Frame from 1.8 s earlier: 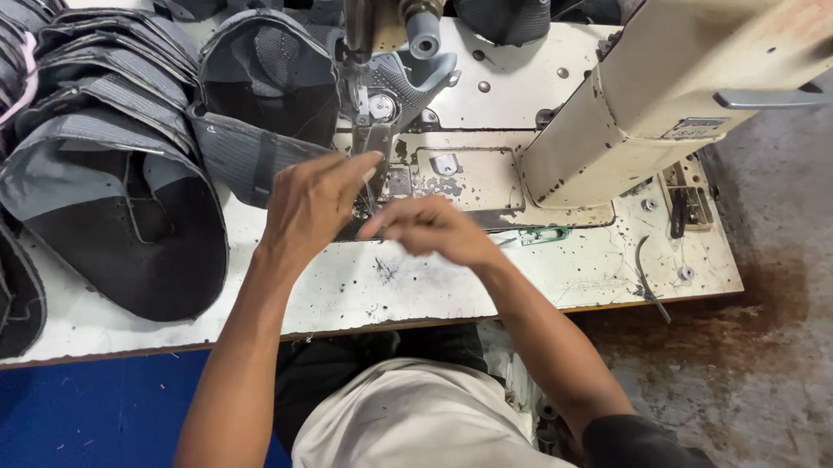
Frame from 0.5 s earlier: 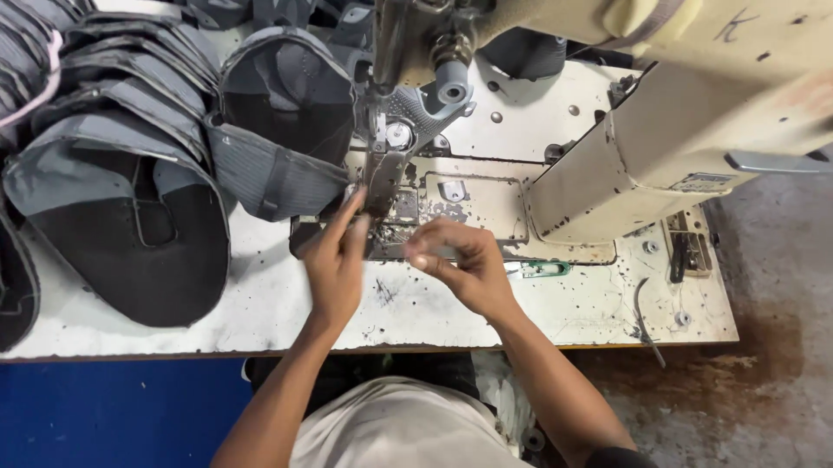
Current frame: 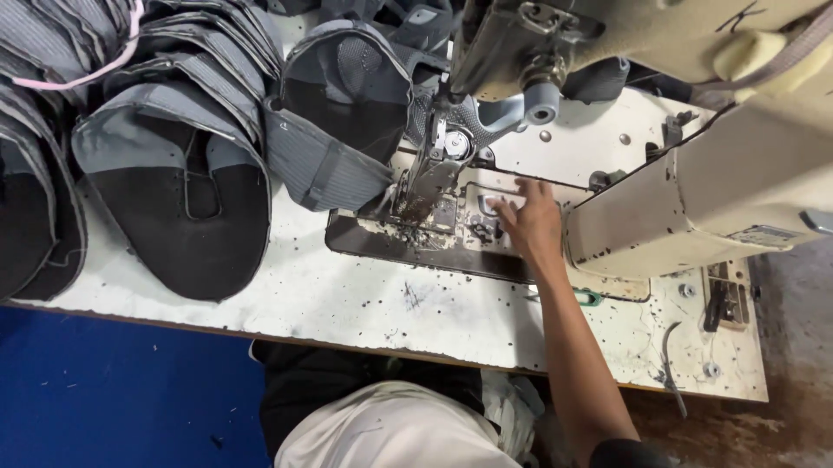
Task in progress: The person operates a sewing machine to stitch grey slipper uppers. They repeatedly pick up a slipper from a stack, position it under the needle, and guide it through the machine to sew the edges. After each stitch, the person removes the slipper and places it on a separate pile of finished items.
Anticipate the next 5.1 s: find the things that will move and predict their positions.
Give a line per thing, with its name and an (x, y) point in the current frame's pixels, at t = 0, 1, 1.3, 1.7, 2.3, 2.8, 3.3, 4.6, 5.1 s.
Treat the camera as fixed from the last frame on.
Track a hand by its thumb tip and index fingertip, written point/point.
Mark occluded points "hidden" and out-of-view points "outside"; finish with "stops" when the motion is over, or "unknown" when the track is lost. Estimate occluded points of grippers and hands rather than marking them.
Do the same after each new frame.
small metal bobbin cover plate: (491, 204) (473, 127) (463, 132) (456, 130) stops
grey ribbed slipper upper: (338, 117) (338, 117) (338, 117) (338, 117) (338, 117) (326, 150) (340, 181) (376, 164) (374, 160)
left hand: (215, 387)/(201, 375) (316, 262)/(297, 245) (315, 259)/(303, 246) (316, 259)/(309, 252) (330, 199)/(304, 185) (308, 174)/(277, 143) (351, 229)/(292, 201) (387, 179)/(387, 115) (376, 168)/(383, 110)
right hand: (489, 201)/(519, 185) (480, 121)/(489, 102) (466, 128)/(464, 113) (462, 124)/(469, 113) (467, 152)/(470, 141) (430, 269)/(442, 261) (434, 199)/(454, 201) (508, 215)/(518, 239) (479, 218)/(503, 247)

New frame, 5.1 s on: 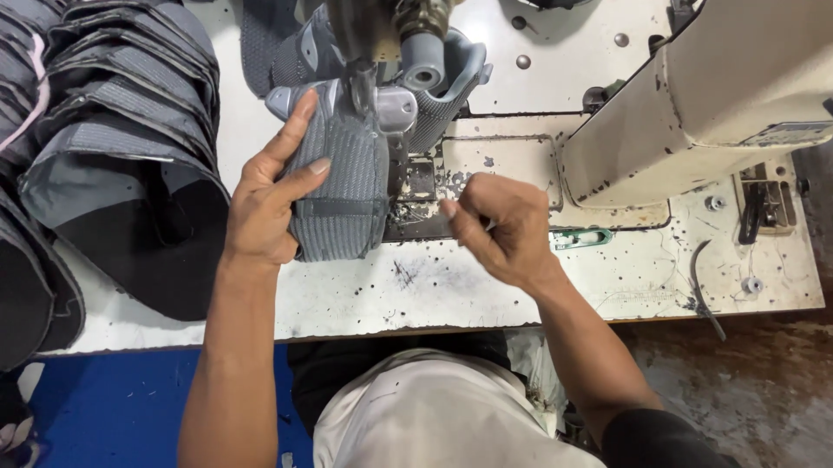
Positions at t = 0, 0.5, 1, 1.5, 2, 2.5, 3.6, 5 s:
grey ribbed slipper upper: (332, 153) (327, 133) (334, 125) (333, 126) (318, 107) (326, 100) (329, 65) (364, 65)
grey ribbed slipper upper: (445, 88) (445, 88) (445, 88) (445, 88) (445, 88) (445, 88) outside outside
left hand: (324, 168)/(314, 102) (318, 123)/(310, 65) (315, 91)/(280, 35) (329, 156)/(294, 95) (330, 133)/(304, 101) (326, 65)/(302, 56) (362, 170)/(284, 124) (363, 167)/(315, 122)
right hand: (443, 203)/(478, 228) (461, 102)/(476, 139) (357, 207)/(348, 204) (365, 169)/(373, 184) (399, 155)/(399, 158) unknown

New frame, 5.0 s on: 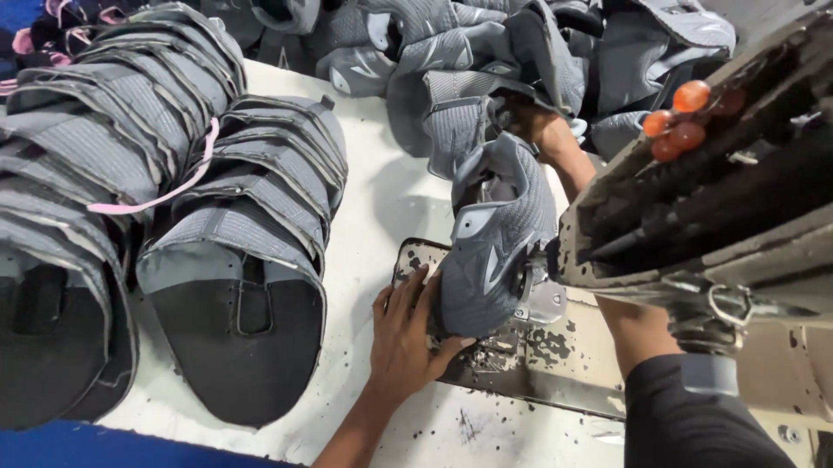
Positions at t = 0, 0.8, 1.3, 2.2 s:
grey ribbed slipper upper: (495, 241) (497, 229) (481, 235) (469, 250)
left hand: (468, 338)/(430, 277) (451, 317)/(431, 275) (445, 325)/(426, 284) (453, 341)/(420, 290)
right hand: (513, 122)/(509, 105) (557, 191)/(567, 177) (622, 381)/(622, 361) outside

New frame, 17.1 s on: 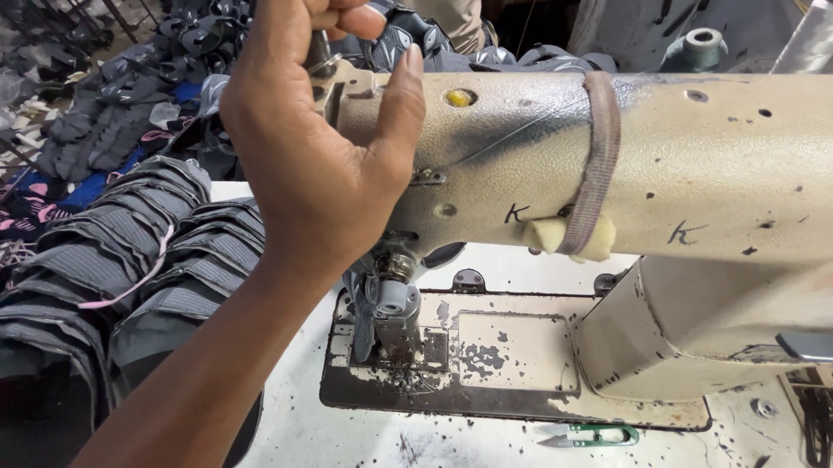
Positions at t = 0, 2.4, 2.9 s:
left hand: (398, 76)/(363, 31) (403, 68)/(366, 25) (413, 47)/(349, 22)

